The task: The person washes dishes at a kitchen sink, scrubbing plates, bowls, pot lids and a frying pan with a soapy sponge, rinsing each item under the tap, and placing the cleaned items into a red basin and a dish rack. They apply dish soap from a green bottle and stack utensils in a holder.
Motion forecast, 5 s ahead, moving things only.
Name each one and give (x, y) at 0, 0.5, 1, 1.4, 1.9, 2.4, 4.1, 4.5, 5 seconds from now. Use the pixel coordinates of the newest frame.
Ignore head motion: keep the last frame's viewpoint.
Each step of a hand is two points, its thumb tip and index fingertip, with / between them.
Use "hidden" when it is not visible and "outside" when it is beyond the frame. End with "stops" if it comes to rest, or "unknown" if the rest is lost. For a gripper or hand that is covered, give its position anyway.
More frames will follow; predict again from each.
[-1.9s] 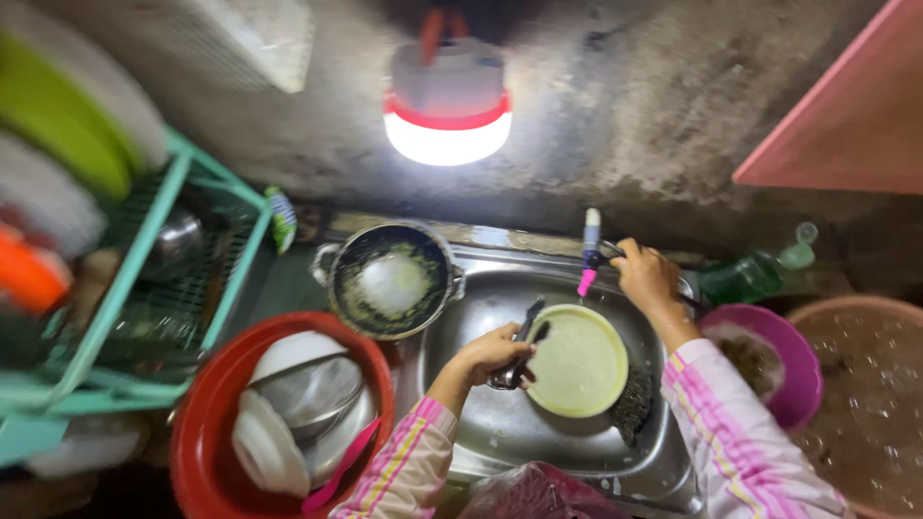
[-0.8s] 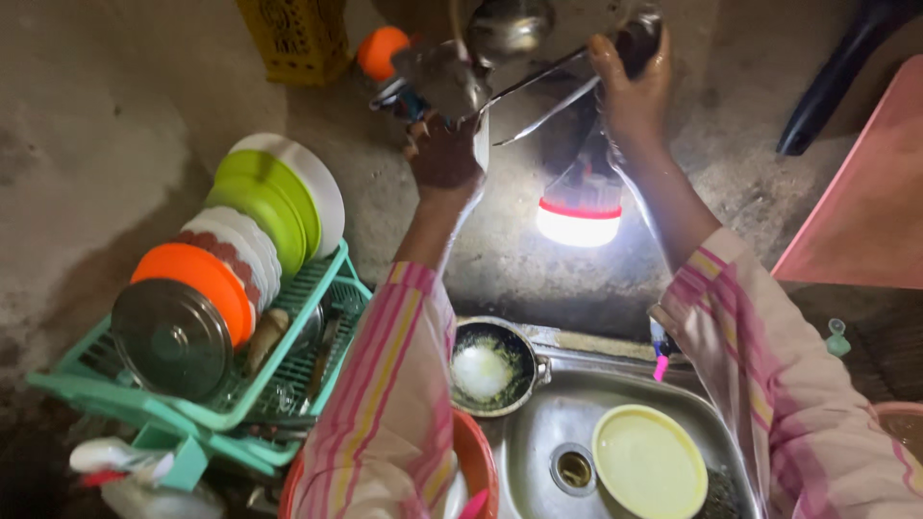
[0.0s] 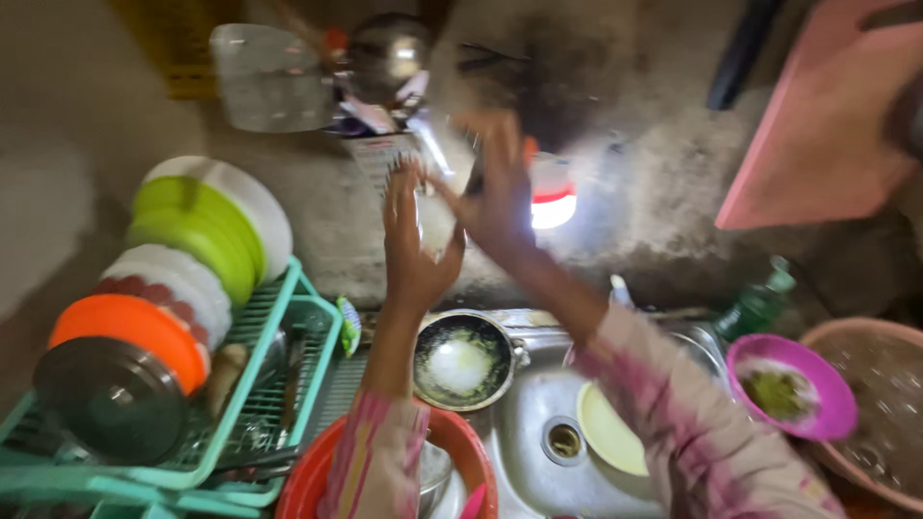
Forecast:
small dark metal cup: (477, 173) (594, 403) outside outside hidden hidden hidden hidden hidden
left hand: (452, 233)/(426, 183) (553, 450)/(555, 415) outside outside unknown
right hand: (429, 188)/(463, 140) (579, 403)/(587, 379) outside outside unknown

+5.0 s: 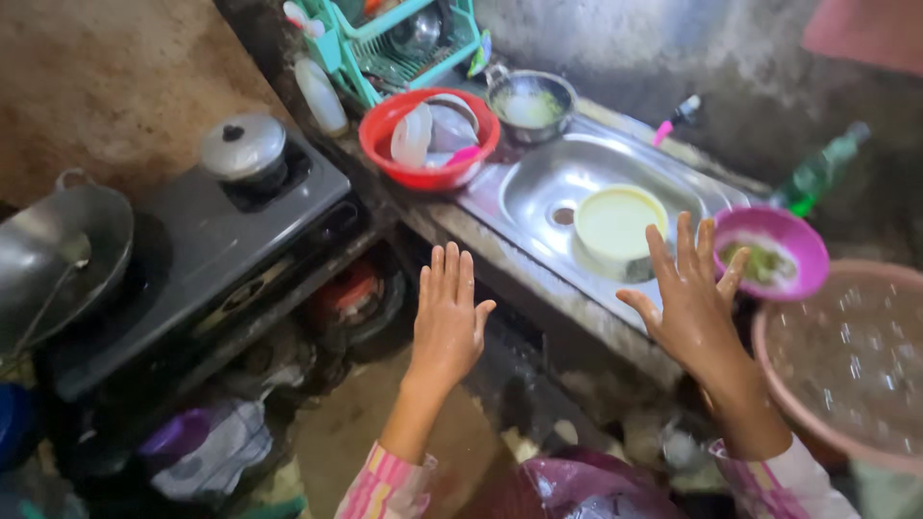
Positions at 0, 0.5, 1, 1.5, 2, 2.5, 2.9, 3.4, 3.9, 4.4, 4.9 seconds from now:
black two-handled pan: (529, 102) (529, 102) (529, 102) (524, 106) (518, 130) (537, 156) (537, 183) (532, 166) (531, 179) stops
steel wool scourer: hidden (646, 252) (646, 252) (646, 252) (646, 252) (646, 252) (646, 252) (646, 252) (568, 291) (549, 203) (531, 223)
left hand: (491, 302)/(462, 253) (515, 212)/(505, 196) (484, 221)/(486, 219) (466, 224)/(466, 222) (481, 124)/(485, 113) (511, 181)/(528, 154) (512, 191)/(527, 165) (506, 178)/(522, 154) (507, 179)/(515, 170) (502, 173)/(509, 180) (504, 177)/(511, 183)
right hand: (617, 293)/(650, 224) (572, 236)/(588, 195) (564, 172)/(562, 179) (568, 150)/(567, 151) (584, 202)/(580, 203) (615, 255)/(607, 260) (602, 260)/(602, 258) (590, 301)/(607, 298) (565, 315)/(583, 323) (528, 237)/(535, 223) (514, 245)/(526, 234)

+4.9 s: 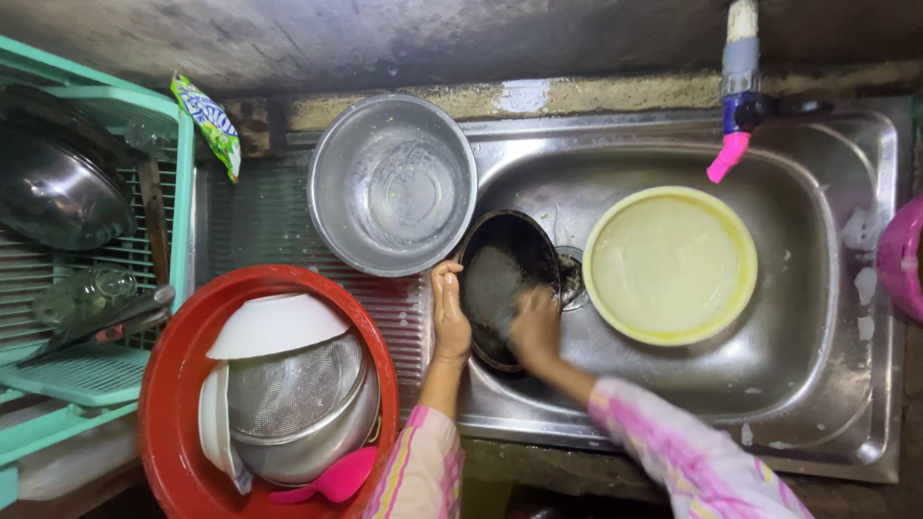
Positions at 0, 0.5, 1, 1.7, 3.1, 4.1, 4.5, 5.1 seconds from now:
black two-handled pan: (508, 288) (513, 289) (514, 295) (523, 292) (415, 189) (380, 201) stops
round aluminum pot: (392, 185) (392, 185) (392, 185) (392, 185) (708, 297) (688, 228) (707, 241) (603, 292)
steel wool scourer: (531, 300) (490, 289) (568, 346) (592, 332) (592, 332) (592, 332) (590, 338) (610, 220)
left hand: (449, 277)/(461, 270) (450, 280)/(462, 273) (458, 276)/(468, 270) (493, 262)/(488, 247) (418, 247)/(433, 239) (614, 263)/(604, 246) (621, 277)/(626, 273) (566, 325)/(551, 291)
right hand: (514, 310)/(516, 282) (494, 296)/(498, 270) (595, 332)/(592, 312) (644, 247)/(631, 250) (791, 294)/(798, 279) (721, 279)/(730, 264) (580, 341)/(568, 321) (636, 279)/(606, 256)

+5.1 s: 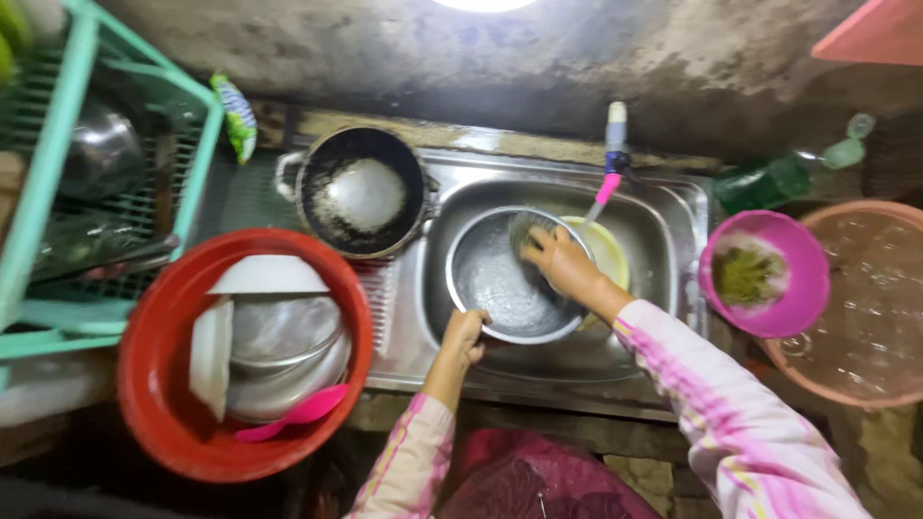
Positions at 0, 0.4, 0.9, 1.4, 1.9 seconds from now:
round aluminum pot: (519, 275) (489, 290) (465, 300) (466, 295) (456, 316)
steel wool scourer: (528, 235) (454, 255) (478, 322) (459, 338) (453, 259)
left hand: (491, 316)/(480, 292) (464, 332)/(463, 321) (441, 339)/(407, 297) (439, 324)/(407, 276) (434, 328)/(415, 270)
right hand: (543, 276)/(524, 258) (473, 292)/(452, 280) (490, 337)/(473, 326) (466, 333)/(454, 316) (458, 276)/(451, 242)

